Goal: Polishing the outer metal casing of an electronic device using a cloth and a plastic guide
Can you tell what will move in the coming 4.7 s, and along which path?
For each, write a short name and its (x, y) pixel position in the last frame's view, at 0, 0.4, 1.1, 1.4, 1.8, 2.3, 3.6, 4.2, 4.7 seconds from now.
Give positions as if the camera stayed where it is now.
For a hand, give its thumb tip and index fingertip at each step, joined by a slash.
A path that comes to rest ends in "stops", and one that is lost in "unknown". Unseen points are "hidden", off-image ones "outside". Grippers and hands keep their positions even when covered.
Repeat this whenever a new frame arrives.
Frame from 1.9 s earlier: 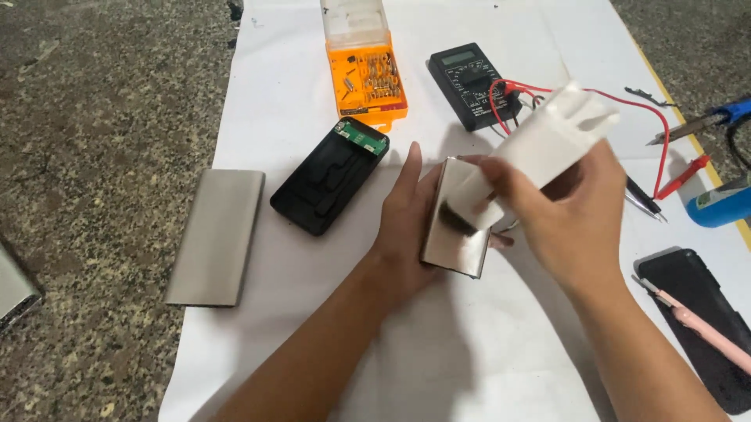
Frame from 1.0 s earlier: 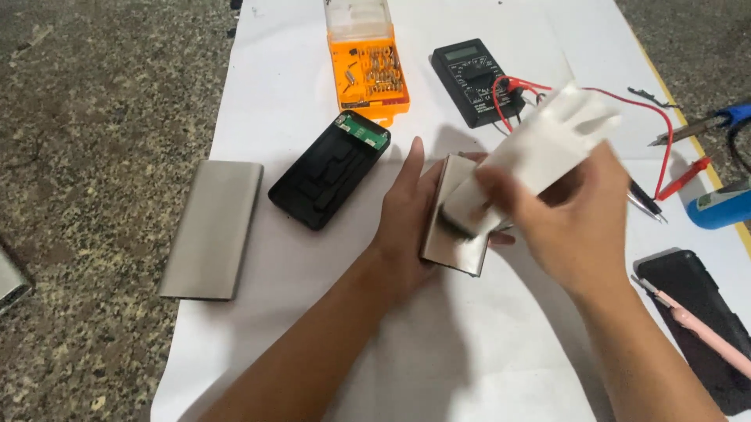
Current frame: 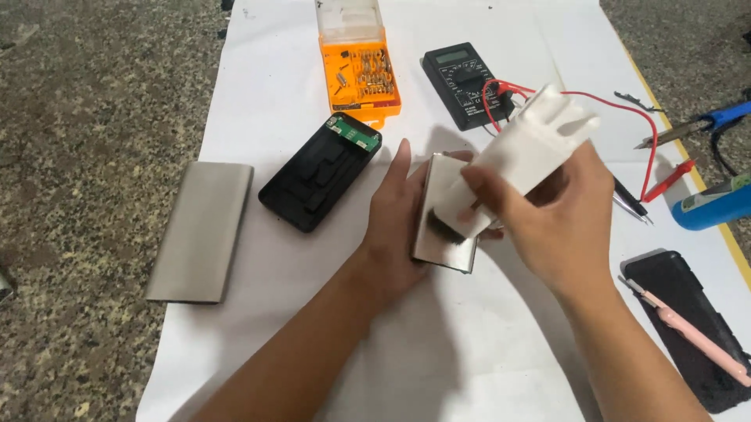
white cleaning brush: (516, 161) (517, 154) (528, 153) (515, 165) (520, 160) (516, 169) (534, 152) (547, 148) (568, 141)
shiny silver battery pack: (447, 215) (447, 214) (449, 218) (449, 218) (449, 217) (442, 211) (458, 227) (462, 231) (465, 235)
left hand: (407, 138)/(474, 158) (411, 138)/(475, 159) (416, 144)/(484, 163) (419, 139)/(486, 167) (409, 141)/(472, 163) (400, 141)/(465, 159) (437, 149)/(503, 175) (442, 151)/(508, 183) (449, 156)/(517, 184)
right hand: (465, 172)/(497, 162) (468, 172)/(500, 166) (474, 156)/(522, 156) (466, 173)/(502, 170) (481, 171)/(515, 164) (476, 187)/(505, 175) (487, 162)/(533, 151) (496, 161)/(537, 153) (513, 146)/(569, 135)

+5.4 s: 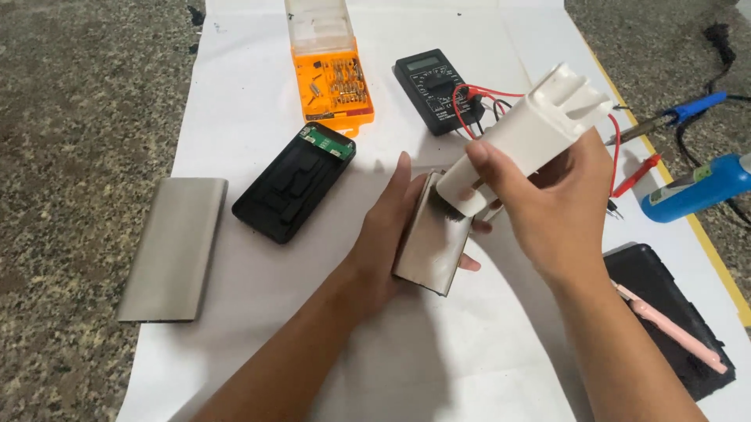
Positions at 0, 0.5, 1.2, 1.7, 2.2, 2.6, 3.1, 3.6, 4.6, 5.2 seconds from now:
white cleaning brush: (524, 141) (492, 161) (483, 164) (495, 152) (494, 152) (494, 151) (486, 155) (494, 153) (484, 162) (486, 163)
left hand: (408, 157)/(479, 186) (406, 154)/(478, 185) (403, 147)/(473, 186) (401, 149)/(471, 180) (403, 146)/(466, 183) (398, 146)/(468, 177) (397, 148)/(465, 180) (395, 150)/(470, 175) (377, 151)/(456, 169) (376, 152)/(455, 165)
right hand: (469, 150)/(514, 153) (448, 166)/(486, 165) (440, 168)/(476, 163) (448, 159)/(490, 154) (443, 164)/(482, 162) (440, 162)/(483, 160) (440, 163)/(474, 161) (441, 169)/(478, 167) (436, 178)/(467, 177) (438, 166)/(467, 173)

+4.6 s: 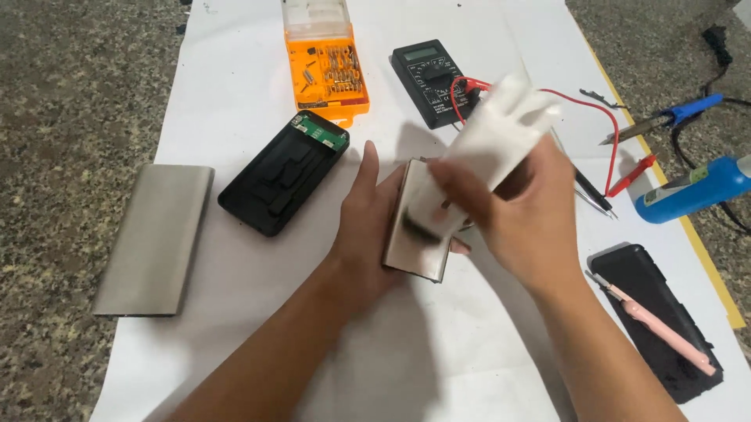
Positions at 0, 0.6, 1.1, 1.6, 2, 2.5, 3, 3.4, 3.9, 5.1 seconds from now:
white cleaning brush: (483, 157) (486, 158) (465, 176) (485, 165) (486, 161) (469, 175) (441, 198) (450, 186) (469, 162) (469, 158)
shiny silver battery pack: (419, 222) (421, 219) (418, 219) (418, 216) (420, 219) (420, 218) (398, 216) (405, 206) (408, 202) (408, 199)
left hand: (372, 143)/(454, 164) (372, 144)/(452, 159) (371, 143)/(453, 167) (366, 143)/(447, 162) (372, 143)/(451, 162) (378, 145)/(449, 170) (373, 144)/(445, 165) (374, 142)/(433, 158) (375, 146)/(418, 145) (372, 147)/(413, 142)
right hand: (434, 172)/(465, 172) (436, 160)/(466, 168) (426, 186)/(459, 177) (446, 180)/(475, 159) (436, 178)/(458, 168) (427, 202)/(455, 199) (409, 215)/(429, 188) (414, 205)/(438, 172) (418, 189)/(448, 162) (417, 185)/(449, 167)

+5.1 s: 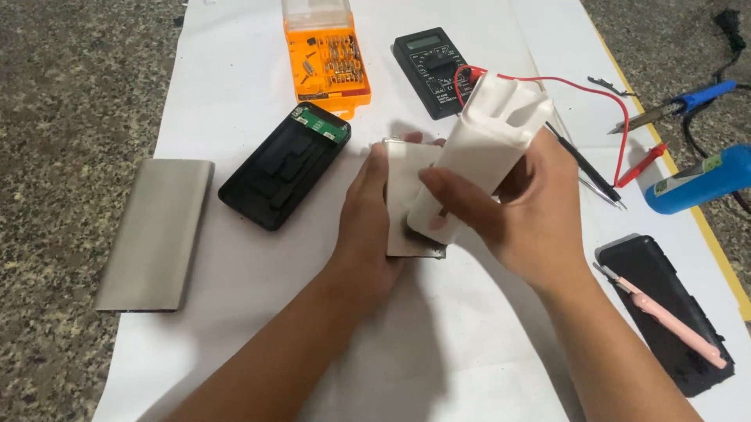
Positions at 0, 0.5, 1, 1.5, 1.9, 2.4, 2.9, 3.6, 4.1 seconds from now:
white cleaning brush: (480, 158) (480, 161) (460, 180) (491, 146) (477, 158) (515, 182) (398, 262) (490, 172) (470, 182)
shiny silver battery pack: (415, 199) (418, 201) (411, 201) (415, 199) (414, 199) (410, 197) (363, 177) (424, 217) (416, 213)
left hand: (378, 145)/(420, 140) (380, 145)/(423, 140) (382, 145)/(422, 144) (373, 143)/(417, 136) (372, 145)/(417, 141) (361, 141)/(417, 138) (298, 138)/(365, 111) (382, 150)/(443, 159) (400, 158)/(438, 161)
right hand: (426, 186)/(458, 168) (427, 183)/(454, 143) (419, 201)/(436, 156) (442, 150)/(486, 158) (423, 182)/(453, 166) (472, 211)/(466, 189) (385, 282)/(379, 229) (447, 179)/(486, 164) (433, 189)/(475, 187)

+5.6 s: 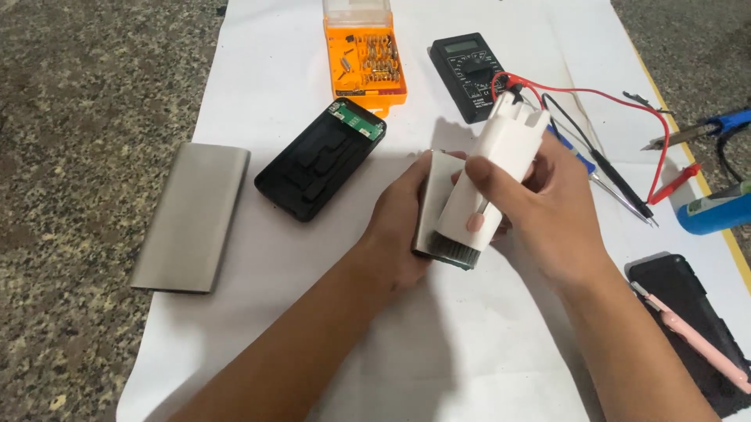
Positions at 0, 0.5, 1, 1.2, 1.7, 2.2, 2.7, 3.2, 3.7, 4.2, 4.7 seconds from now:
white cleaning brush: (490, 178) (525, 148) (531, 148) (535, 149) (541, 147) (544, 143) (533, 153) (485, 201) (526, 182) (555, 155) (551, 164)
shiny silver battery pack: (440, 209) (450, 210) (451, 212) (452, 213) (452, 212) (454, 213) (451, 215) (445, 208) (451, 206) (454, 212) (456, 220)
left hand: (429, 153)/(465, 160) (441, 147)/(483, 161) (443, 152)/(483, 161) (444, 153)/(484, 161) (444, 152)/(483, 163) (446, 154)/(484, 167) (439, 152)/(480, 166) (419, 148)/(464, 158) (418, 147)/(462, 150) (437, 152)/(474, 159) (448, 160)/(480, 164)
right hand: (473, 160)/(490, 162) (488, 145)/(531, 142) (491, 145)/(539, 125) (496, 144)/(548, 132) (495, 136)/(548, 131) (491, 148)/(556, 136) (469, 177)/(554, 124) (438, 207)/(466, 165) (474, 190)/(494, 169) (492, 166)/(516, 179) (480, 178)/(503, 164)

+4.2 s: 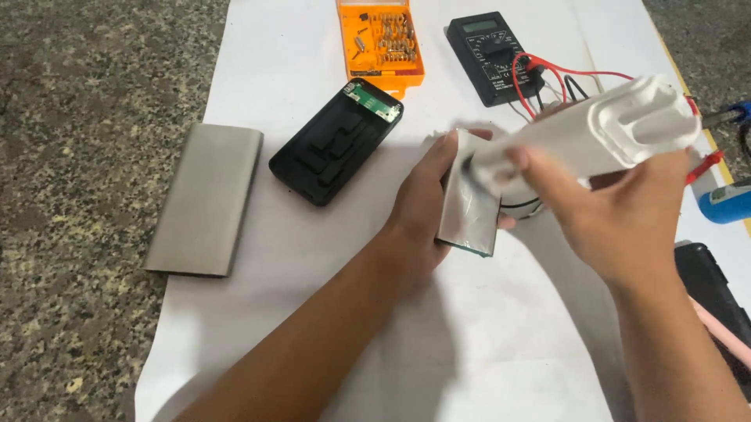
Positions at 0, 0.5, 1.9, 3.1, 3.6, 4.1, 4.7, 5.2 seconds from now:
white cleaning brush: (583, 135) (581, 143) (671, 102) (590, 136) (555, 170) (557, 158) (551, 182) (573, 141)
left hand: (456, 133)/(494, 141) (468, 141)/(500, 146) (474, 138)/(510, 147) (473, 142)/(501, 152) stops
right hand: (515, 146)/(540, 160) (505, 158)/(528, 144) (629, 84)/(663, 93) (505, 166)/(541, 127) (485, 208)/(510, 161) (492, 190)/(515, 156) (494, 215)/(515, 156) (497, 164)/(524, 156)

